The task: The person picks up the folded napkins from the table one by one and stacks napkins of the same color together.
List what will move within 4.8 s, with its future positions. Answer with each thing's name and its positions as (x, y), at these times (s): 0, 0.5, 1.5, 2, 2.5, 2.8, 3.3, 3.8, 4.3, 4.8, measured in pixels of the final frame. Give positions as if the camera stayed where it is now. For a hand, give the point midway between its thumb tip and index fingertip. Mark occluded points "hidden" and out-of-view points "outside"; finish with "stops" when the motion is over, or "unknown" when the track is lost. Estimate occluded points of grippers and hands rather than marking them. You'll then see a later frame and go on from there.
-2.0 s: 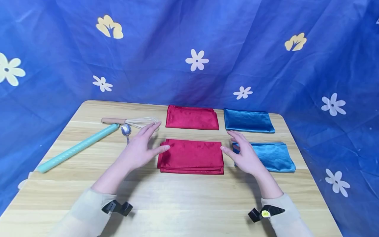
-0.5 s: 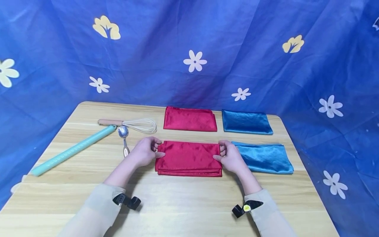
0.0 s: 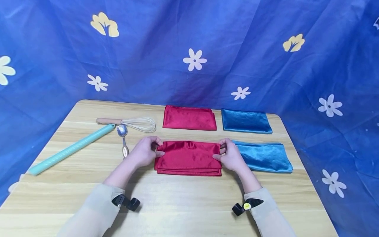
folded red satin napkin: (188, 158) (189, 159) (188, 159) (187, 159) (188, 157) (189, 153) (192, 146) (192, 136) (194, 128) (194, 120)
left hand: (152, 150) (153, 148) (154, 149) (152, 151) (151, 150) (151, 146) (153, 138) (152, 130) (155, 121) (156, 112)
right hand: (206, 151) (204, 155) (206, 155) (206, 155) (208, 153) (211, 149) (214, 141) (215, 131) (215, 123) (214, 116)

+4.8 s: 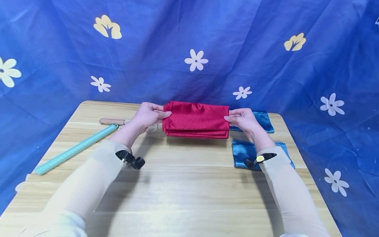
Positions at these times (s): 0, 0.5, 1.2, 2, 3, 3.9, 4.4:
right hand: (216, 116) (212, 112) (209, 110) (207, 113) (207, 114) (210, 115) (212, 116)

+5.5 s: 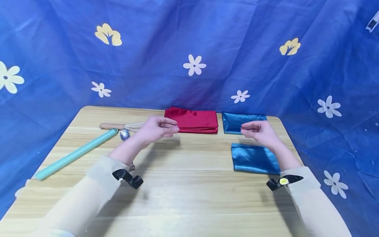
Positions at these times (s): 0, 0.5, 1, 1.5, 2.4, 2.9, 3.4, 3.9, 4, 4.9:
left hand: (167, 128) (182, 139) (199, 146) (211, 148) (224, 150) (227, 151) (228, 154) (221, 149) stops
right hand: (232, 129) (252, 135) (269, 140) (276, 145) (275, 153) (273, 156) (271, 156) stops

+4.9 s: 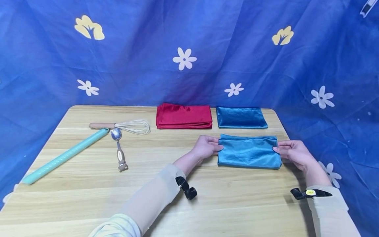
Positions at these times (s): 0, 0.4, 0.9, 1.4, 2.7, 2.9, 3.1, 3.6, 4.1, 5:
folded blue satin napkin: (249, 151) (249, 150) (249, 145) (248, 135) (244, 115) (243, 114) (243, 114) (242, 116) stops
left hand: (212, 145) (211, 143) (210, 140) (209, 131) (208, 111) (209, 109) (209, 110) (210, 112) stops
right hand: (265, 148) (265, 146) (266, 139) (266, 129) (259, 110) (259, 109) (258, 108) (256, 111) stops

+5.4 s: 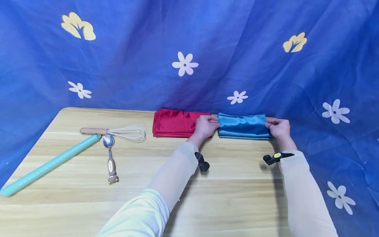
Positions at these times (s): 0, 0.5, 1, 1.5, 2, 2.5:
left hand: (210, 122) (211, 122) (211, 123) (208, 119) (199, 115) (190, 110)
right hand: (258, 121) (259, 123) (260, 125) (266, 125) (263, 121) (254, 117)

